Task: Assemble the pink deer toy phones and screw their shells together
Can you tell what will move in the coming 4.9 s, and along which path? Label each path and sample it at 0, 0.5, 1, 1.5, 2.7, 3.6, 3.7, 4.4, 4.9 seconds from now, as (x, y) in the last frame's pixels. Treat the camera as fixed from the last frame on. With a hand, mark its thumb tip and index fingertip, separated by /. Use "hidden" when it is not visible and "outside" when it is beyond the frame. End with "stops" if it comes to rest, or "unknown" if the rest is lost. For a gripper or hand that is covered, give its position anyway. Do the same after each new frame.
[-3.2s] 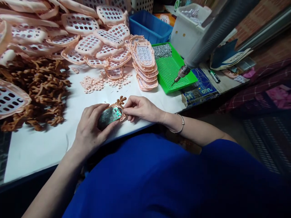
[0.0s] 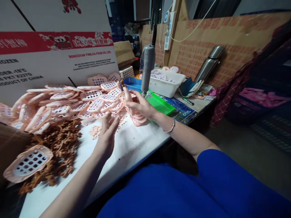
pink deer toy phone with antlers: hidden hidden hidden hidden (122, 135) (122, 140) (120, 138) (130, 134) (132, 135)
left hand: (119, 115)/(115, 111) (118, 128)/(113, 121) (119, 129)/(115, 122) (119, 129)/(115, 122) (123, 140)/(120, 132) (118, 141)/(118, 136) (116, 140)/(115, 135) (132, 135)/(129, 132) (133, 140)/(128, 133)
right hand: (124, 104)/(124, 93) (126, 103)/(132, 92) (125, 104)/(131, 95) (126, 104)/(131, 95) (126, 137)/(120, 124) (123, 139)/(122, 133) (124, 140)/(122, 132) (139, 132)/(137, 116) (141, 133)/(141, 130)

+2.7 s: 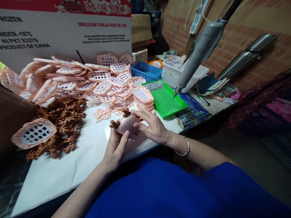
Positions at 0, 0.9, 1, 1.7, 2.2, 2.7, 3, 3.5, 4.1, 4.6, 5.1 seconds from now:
pink deer toy phone with antlers: (127, 125) (127, 131) (125, 128) (136, 126) (139, 127) (142, 122) (140, 112) (139, 123) (148, 134) (157, 131) (157, 131)
gray electric screwdriver: (200, 54) (200, 54) (200, 54) (200, 54) (200, 54) (200, 54) (200, 54) (200, 54) (199, 62) (196, 72) (200, 74)
left hand: (129, 131)/(125, 121) (123, 131)/(123, 125) (121, 130)/(121, 124) (138, 128)/(135, 123) (139, 133)/(135, 125) (138, 124)/(136, 125) (144, 124)/(136, 122) (141, 126)/(136, 126) (155, 122)/(148, 122) (165, 123)/(155, 121) (166, 121)/(154, 119)
right hand: (133, 128)/(127, 113) (128, 130)/(128, 123) (129, 132)/(128, 122) (148, 127)/(147, 108) (149, 127)/(150, 124) (178, 113)/(173, 106) (149, 122)/(148, 126) (151, 124)/(149, 128) (173, 77)/(170, 72) (168, 86)/(170, 82) (177, 78)/(174, 83)

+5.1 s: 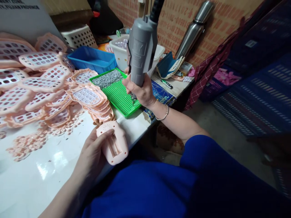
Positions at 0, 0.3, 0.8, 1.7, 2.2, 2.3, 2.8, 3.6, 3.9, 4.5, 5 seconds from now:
pink deer toy phone with antlers: (113, 142) (112, 142) (112, 142) (111, 144) (112, 146) (114, 143) (116, 139) (115, 140) (115, 141) (117, 141) (101, 138)
gray electric screwdriver: (140, 53) (141, 55) hidden hidden (99, 57) hidden (142, 51) hidden (88, 49) (98, 43) (147, 52)
left hand: (118, 128)/(111, 124) (116, 130)/(109, 124) (115, 130)/(110, 124) (115, 130)/(109, 124) (119, 131)/(112, 124) (117, 129)/(111, 123) (118, 129)/(114, 120) (118, 131)/(114, 123) (117, 131)/(113, 123) (120, 133)/(119, 127) (103, 136)/(103, 126)
right hand: (117, 63)/(121, 72) (114, 68)/(120, 71) (79, 73)/(104, 87) (50, 113)/(82, 98) (73, 123)/(91, 113) (78, 97)/(99, 95) (120, 73)/(126, 69) (61, 84)/(84, 80) (46, 106)/(73, 100) (53, 105)/(92, 107) (123, 71)/(128, 69)

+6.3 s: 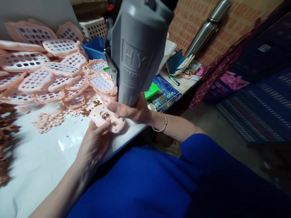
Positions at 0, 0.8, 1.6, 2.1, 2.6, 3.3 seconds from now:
pink deer toy phone with antlers: (107, 119) (109, 118) (106, 119) (104, 119) (97, 118) (62, 147)
gray electric screwdriver: (135, 61) (164, 45) (144, 38) (122, 50) (115, 67) (130, 1)
left hand: (116, 119)/(108, 109) (116, 119)/(109, 109) (111, 118)/(106, 106) (113, 117)/(106, 106) (116, 120)/(105, 104) (68, 148)/(59, 142)
right hand: (91, 108)/(114, 106) (142, 58)/(146, 60) (85, 76)/(98, 78) (65, 108)/(94, 108) (76, 131)/(111, 121) (71, 153)/(50, 136)

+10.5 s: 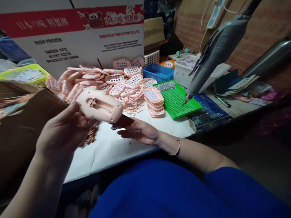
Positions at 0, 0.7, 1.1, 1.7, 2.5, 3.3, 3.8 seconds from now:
pink back shell without antlers: (100, 105) (123, 129) (130, 139) (140, 138) stops
brown circuit board with wired speaker: (124, 122) (139, 117) (136, 130) (132, 142) (130, 134) (128, 125) (123, 129)
left hand: (77, 101)/(88, 90) (114, 137)/(114, 140) (120, 141)/(122, 131) (132, 145)/(131, 132) (135, 137)/(139, 138) (137, 128)/(135, 129) (130, 131)/(130, 133)
right hand: (122, 130)/(117, 121) (142, 117)/(136, 115) (138, 130)/(131, 127) (136, 148)/(129, 143) (155, 137)/(151, 135) (151, 128)/(150, 129) (143, 144)/(143, 143)

